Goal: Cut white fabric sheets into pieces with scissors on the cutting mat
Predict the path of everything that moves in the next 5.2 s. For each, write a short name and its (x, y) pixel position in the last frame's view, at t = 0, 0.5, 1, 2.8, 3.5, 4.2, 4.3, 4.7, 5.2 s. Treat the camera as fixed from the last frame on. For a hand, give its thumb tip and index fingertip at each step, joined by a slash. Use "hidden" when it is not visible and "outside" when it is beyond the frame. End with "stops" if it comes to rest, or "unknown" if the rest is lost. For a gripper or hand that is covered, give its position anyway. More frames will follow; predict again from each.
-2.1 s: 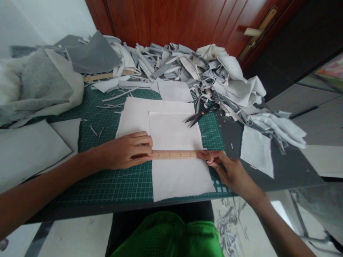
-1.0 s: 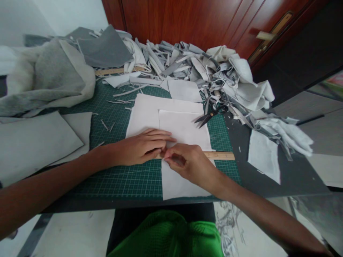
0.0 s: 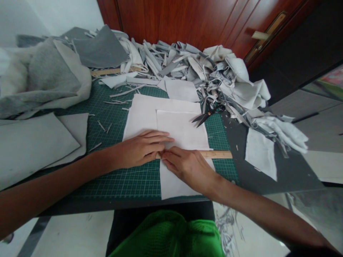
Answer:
wooden ruler: (193, 154) (191, 154) (186, 154) (157, 124) (136, 107) stops
large black scissors: (209, 114) (209, 114) (209, 114) (207, 112) (205, 113) (205, 115) (205, 116) (206, 117) (225, 95)
left hand: (161, 153)/(167, 155) (160, 153)/(166, 155) (160, 153)/(166, 155) (127, 112)/(125, 115) (103, 97)/(105, 96) (106, 101)/(109, 99) stops
right hand: (166, 160)/(163, 161) (179, 160)/(175, 160) (199, 161)/(194, 161) (221, 110)/(212, 106) (217, 109)/(207, 103) (218, 110)/(208, 104) (218, 111)/(210, 105) (221, 112)/(217, 105) (242, 101)/(267, 71)

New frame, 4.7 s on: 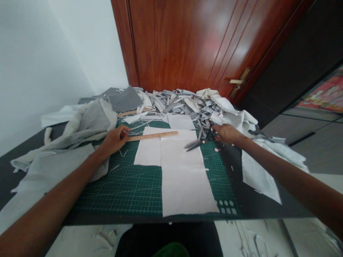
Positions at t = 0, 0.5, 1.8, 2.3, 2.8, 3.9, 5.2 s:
wooden ruler: (149, 136) (148, 136) (142, 138) stops
large black scissors: (204, 141) (211, 125) (247, 200) hidden hidden (229, 187) (225, 188)
left hand: (128, 134)/(130, 132) (128, 135)/(130, 133) (203, 216)/(205, 212) (218, 219)/(221, 204) (203, 215)/(213, 204) (205, 210)/(210, 206) (203, 209)/(209, 205)
right hand: (215, 136)/(211, 131) (226, 128)/(237, 109) (275, 218)/(254, 223) unknown

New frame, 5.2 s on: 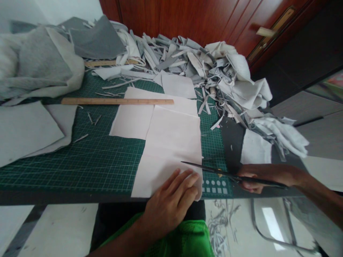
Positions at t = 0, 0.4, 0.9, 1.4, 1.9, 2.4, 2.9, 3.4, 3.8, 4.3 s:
right hand: (242, 187)/(252, 191) (243, 179)/(248, 189) (240, 177)/(252, 191) (237, 177)/(252, 186) (237, 179)/(254, 185) (237, 182)/(249, 186) (236, 183)/(252, 185) (236, 185)/(252, 186) (235, 180)/(253, 188) (234, 184)/(251, 192)

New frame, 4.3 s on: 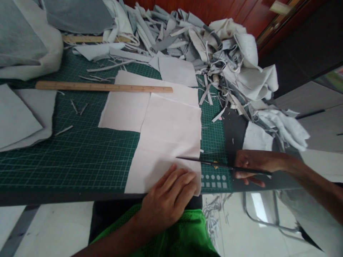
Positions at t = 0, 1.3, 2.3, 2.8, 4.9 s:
large black scissors: (217, 165) (208, 164) (206, 163) stops
left hand: (190, 187)/(196, 185) (195, 194)/(197, 197) (195, 197)/(200, 202) (196, 196)/(204, 201) (193, 200)/(196, 201)
right hand: (234, 179)/(250, 186) (233, 191)/(244, 185) (234, 184)/(246, 182) (220, 181)/(244, 181) (217, 175)/(241, 174)

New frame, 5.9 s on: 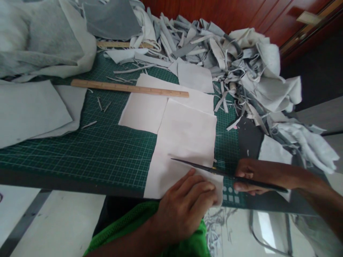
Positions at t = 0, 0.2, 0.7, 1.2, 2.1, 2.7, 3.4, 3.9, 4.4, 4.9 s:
large black scissors: (215, 171) (215, 171) (214, 173) (214, 175) (214, 176) (215, 176) (209, 172) (200, 167) (200, 165) (200, 162)
left hand: (211, 199)/(215, 204) (212, 200)/(214, 205) (212, 200)/(214, 203) (211, 203)/(213, 206) (212, 205)/(211, 206) (213, 205)/(213, 207) (216, 212)/(217, 217) (221, 224)/(223, 224) (215, 219)/(217, 219) (213, 216)/(213, 216)
right hand: (234, 189)/(256, 196) (235, 190)/(258, 196) (231, 193)/(255, 198) (231, 198)/(257, 203) (228, 201)/(254, 206) (229, 199)/(253, 206) (228, 194)/(250, 199) (217, 190)/(240, 195) unknown

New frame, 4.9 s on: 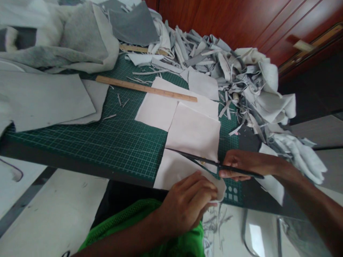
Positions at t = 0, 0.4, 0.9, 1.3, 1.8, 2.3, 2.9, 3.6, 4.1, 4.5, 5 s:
large black scissors: (205, 161) (204, 160) (204, 156) (204, 155) (203, 154) (200, 156) (203, 155) (245, 112) (257, 111) (237, 106) (217, 105)
small white fabric piece: hidden hidden hidden hidden hidden hidden (188, 177) (188, 175) (163, 90) (189, 102) (186, 116)
left hand: (218, 203)/(218, 204) (217, 202)/(217, 203) (215, 201)/(216, 203) (210, 216)/(210, 204) (170, 175)/(181, 172) (169, 173)/(179, 170) (165, 173)/(176, 172) (168, 163)/(160, 164) (181, 79)/(169, 84) (188, 87)/(195, 92) (192, 112)/(187, 110)
right hand: (220, 179)/(240, 183) (218, 176)/(241, 181) (219, 170)/(242, 171) (220, 168)/(235, 166) (220, 170)/(239, 162) (213, 170)/(234, 161) (222, 170)/(241, 165) (243, 130)/(226, 144) (239, 129)/(228, 140) (226, 128)/(227, 134) (212, 119)/(218, 122)

